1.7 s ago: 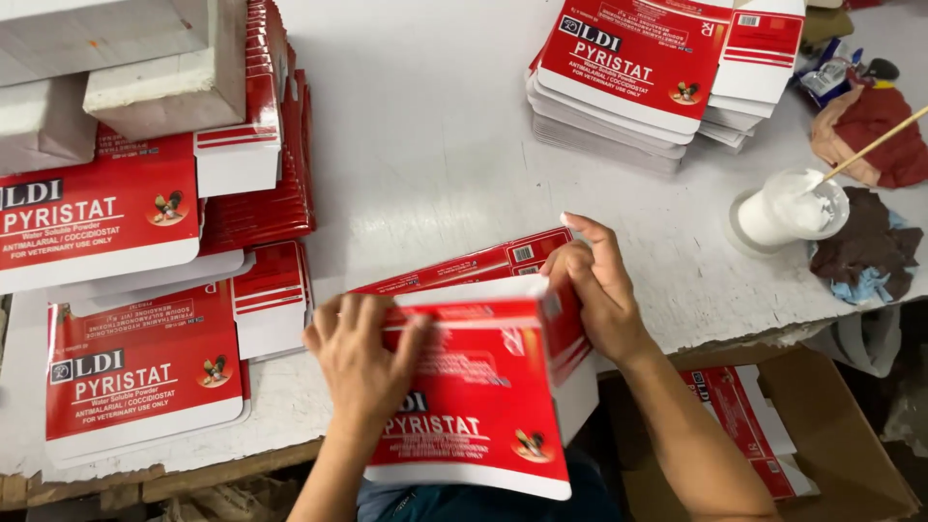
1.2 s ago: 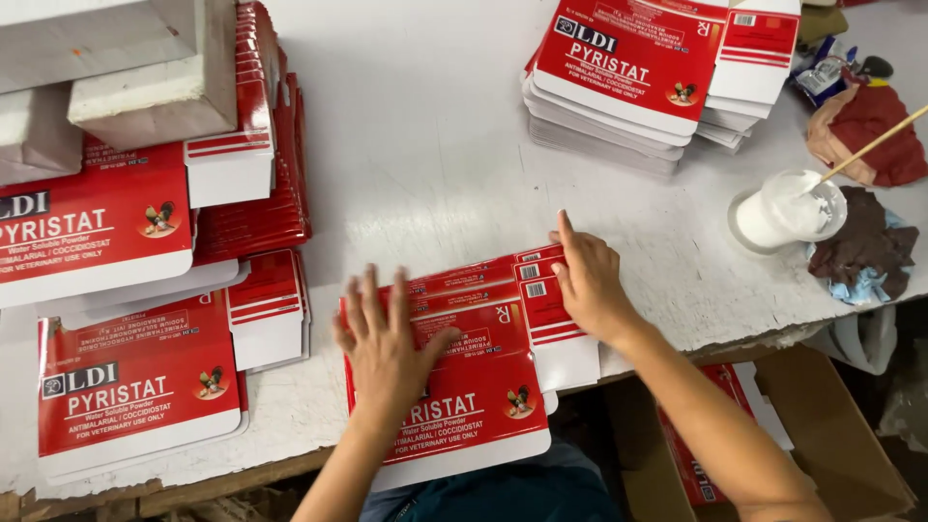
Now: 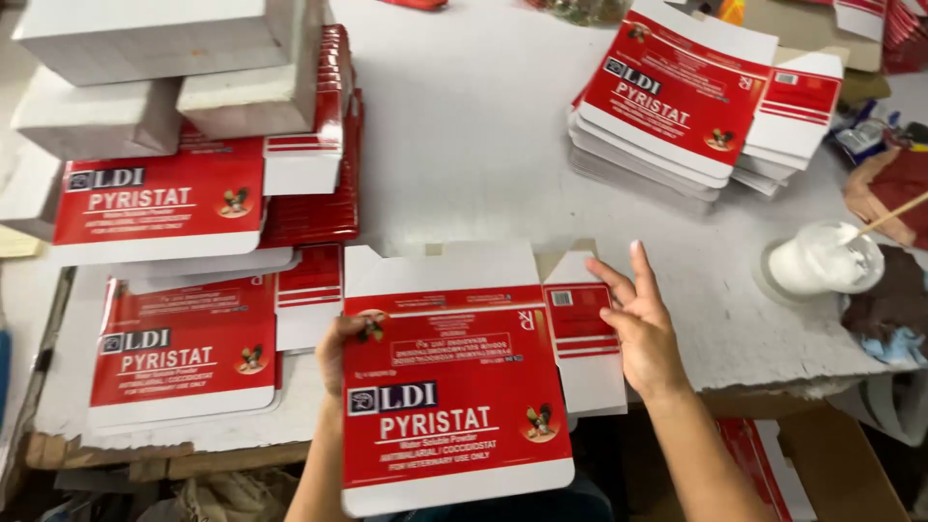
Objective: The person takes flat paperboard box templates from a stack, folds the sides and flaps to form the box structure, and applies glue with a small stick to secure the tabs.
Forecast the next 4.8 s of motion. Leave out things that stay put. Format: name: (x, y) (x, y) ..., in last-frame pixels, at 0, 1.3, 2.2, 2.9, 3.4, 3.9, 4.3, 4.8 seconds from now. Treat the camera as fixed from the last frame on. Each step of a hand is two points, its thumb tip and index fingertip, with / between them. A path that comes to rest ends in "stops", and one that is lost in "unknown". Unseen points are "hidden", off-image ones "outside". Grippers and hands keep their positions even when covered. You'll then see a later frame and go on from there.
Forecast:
red Pyristat box template: (467, 380) (508, 373) (512, 368) (502, 371) (500, 373) (502, 381) (508, 397) (505, 400)
left hand: (347, 317)/(362, 319) (484, 366)/(414, 290) (482, 365)/(415, 293) (481, 369)/(411, 301) (482, 368)/(409, 303) (484, 371)/(408, 315) (409, 338)/(412, 300) (405, 334)/(415, 326)
right hand: (608, 315)/(634, 244) (642, 308)/(711, 251) (794, 274)/(830, 253) (614, 310)/(630, 262) (532, 330)/(529, 280) (498, 328)/(488, 286) (617, 288)/(679, 221) (590, 293)/(616, 243)

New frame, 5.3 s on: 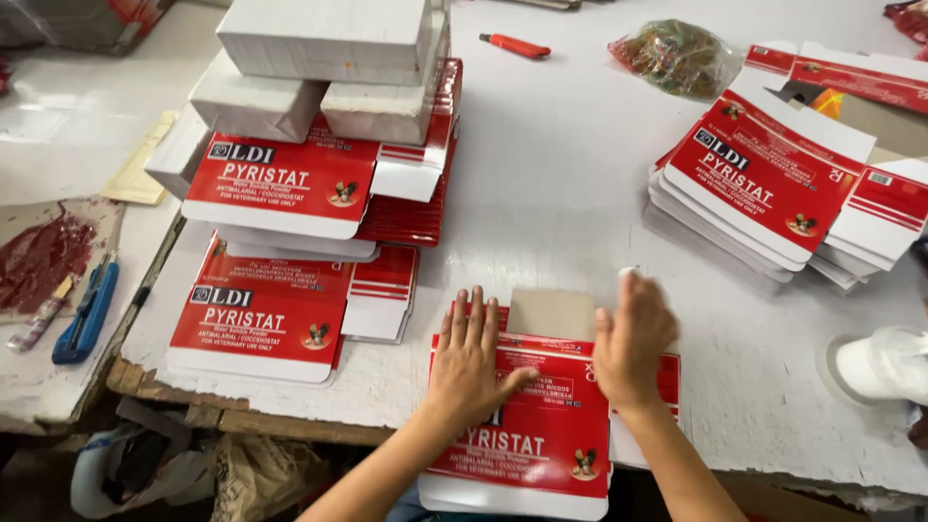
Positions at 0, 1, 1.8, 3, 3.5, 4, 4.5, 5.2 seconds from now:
left hand: (534, 362)/(490, 296) (499, 354)/(473, 296) (515, 350)/(479, 295) stops
right hand: (598, 313)/(630, 272) (704, 362)/(713, 313) (643, 345)/(668, 302) (632, 346)/(682, 307) (632, 346)/(683, 306) (632, 347)/(685, 308) stops

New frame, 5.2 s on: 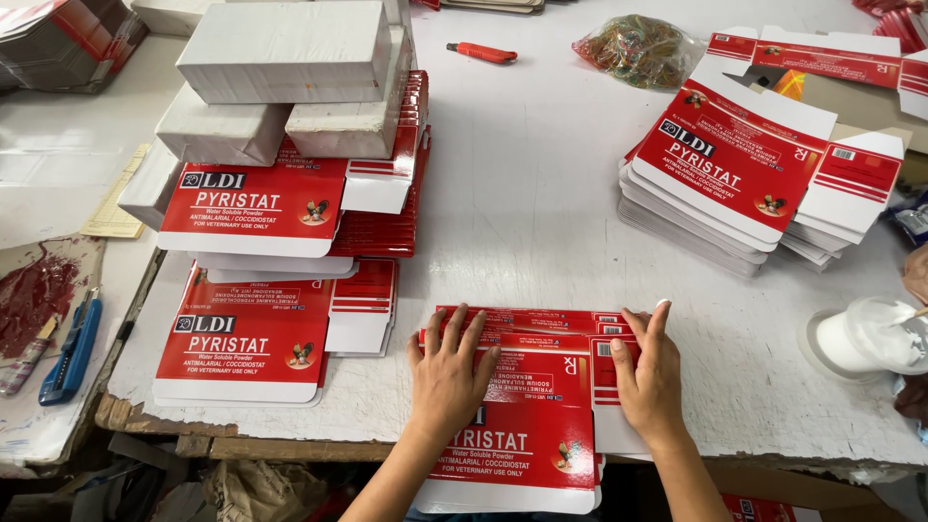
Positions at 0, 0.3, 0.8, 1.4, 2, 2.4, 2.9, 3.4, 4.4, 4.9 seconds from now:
right hand: (615, 341)/(668, 299) (615, 341)/(668, 297) (616, 341)/(669, 298) (615, 339)/(665, 297) (616, 340)/(667, 297) (617, 340)/(668, 298) (652, 325)/(735, 267) (834, 395)/outside (670, 368)/(742, 309) (631, 355)/(673, 313)

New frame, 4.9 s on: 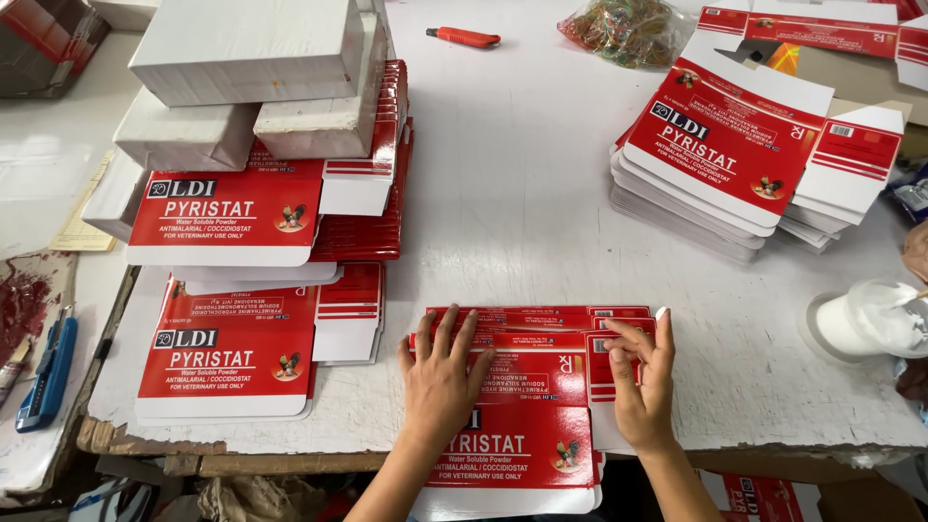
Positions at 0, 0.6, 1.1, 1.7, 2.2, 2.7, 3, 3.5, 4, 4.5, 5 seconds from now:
right hand: (621, 351)/(662, 306) (622, 353)/(667, 309) (622, 353)/(670, 310) (622, 353)/(674, 311) (622, 353)/(679, 313) (622, 354)/(679, 314) (622, 355)/(680, 314) (622, 355)/(680, 315) (622, 356)/(679, 315) (609, 357)/(674, 316) (595, 353)/(663, 310)

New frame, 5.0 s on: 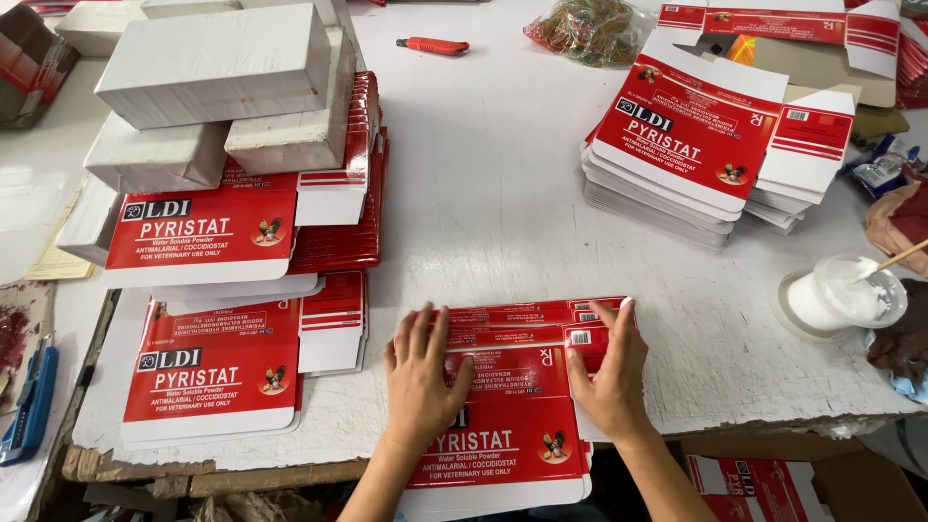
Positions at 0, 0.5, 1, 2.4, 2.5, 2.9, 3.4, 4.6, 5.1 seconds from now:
red Pyristat box template: (508, 413) (507, 419) (507, 393) (542, 407) (545, 422) (546, 373) hidden (487, 416) (492, 452)
bunch of folded red boxes: (512, 315) (512, 315) (512, 315) (539, 352) (542, 361) (548, 348) (452, 422) (528, 407) (536, 443)
red and peach cloth rag: (900, 226) (900, 226) (900, 226) (900, 226) (900, 226) (900, 226) (900, 226) hidden (613, 337)
left hand: (469, 359)/(441, 308) (433, 385)/(394, 328) (447, 377)/(449, 320) (437, 424)/(369, 317) (450, 435)/(363, 310) (451, 381)/(392, 314) (387, 275)/(409, 287) (485, 256)/(490, 307) (504, 279)/(497, 320)
right hand: (571, 348)/(630, 301) (578, 349)/(651, 299) (586, 330)/(643, 279) (669, 402)/(750, 279) (654, 416)/(730, 288) (638, 383)/(749, 295) outside/(908, 383) unknown

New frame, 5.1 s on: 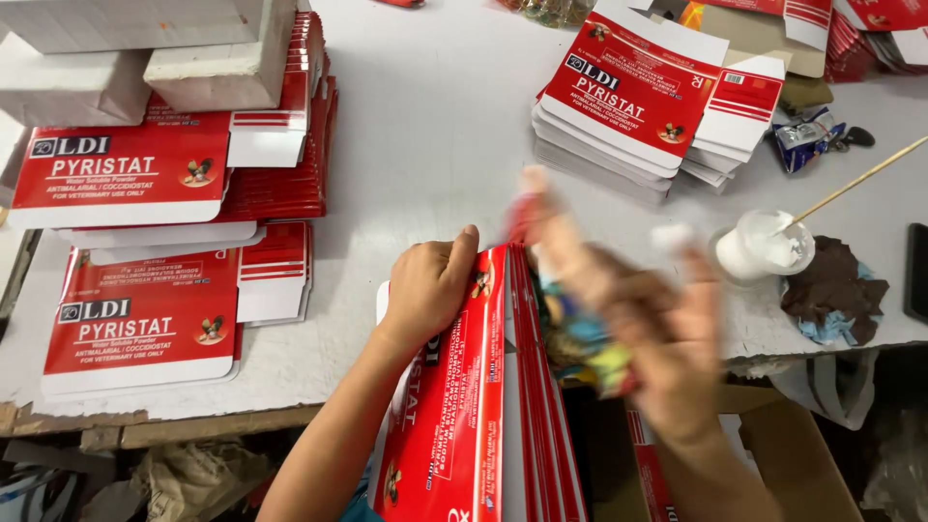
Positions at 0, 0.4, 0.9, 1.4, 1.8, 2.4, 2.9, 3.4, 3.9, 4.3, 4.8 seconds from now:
red Pyristat box template: (450, 406) (452, 421) (447, 426) (439, 418) (440, 422) (426, 412) (429, 415) (435, 364) (443, 303) (464, 313) (459, 340)
bunch of folded red boxes: (493, 399) (489, 419) (487, 426) (493, 407) (487, 418) (479, 402) (481, 415) (473, 403) (469, 285) (468, 306) (463, 327)
red and peach cloth rag: (573, 290) (526, 306) (521, 297) (559, 283) (517, 298) (536, 307) (497, 278) (621, 347) (658, 236) stops
left hand: (470, 235)/(462, 279) (478, 247)/(469, 285) (464, 241)/(456, 287) (455, 237)/(460, 287) (460, 242)/(462, 288) (432, 242)/(440, 291) (438, 249)/(456, 292) (409, 240)/(406, 291) (316, 180)/(354, 236) (370, 225)/(352, 228) (428, 299)/(403, 248)
right hand: (637, 308)/(669, 236) (519, 308)/(589, 215) (511, 309)/(574, 212) (592, 297)/(574, 254) (523, 305)/(579, 207) (544, 332)/(541, 262) (493, 276)/(565, 190) (625, 356)/(683, 280) (594, 375)/(605, 221) (545, 253)/(525, 169) (554, 285)/(564, 221)

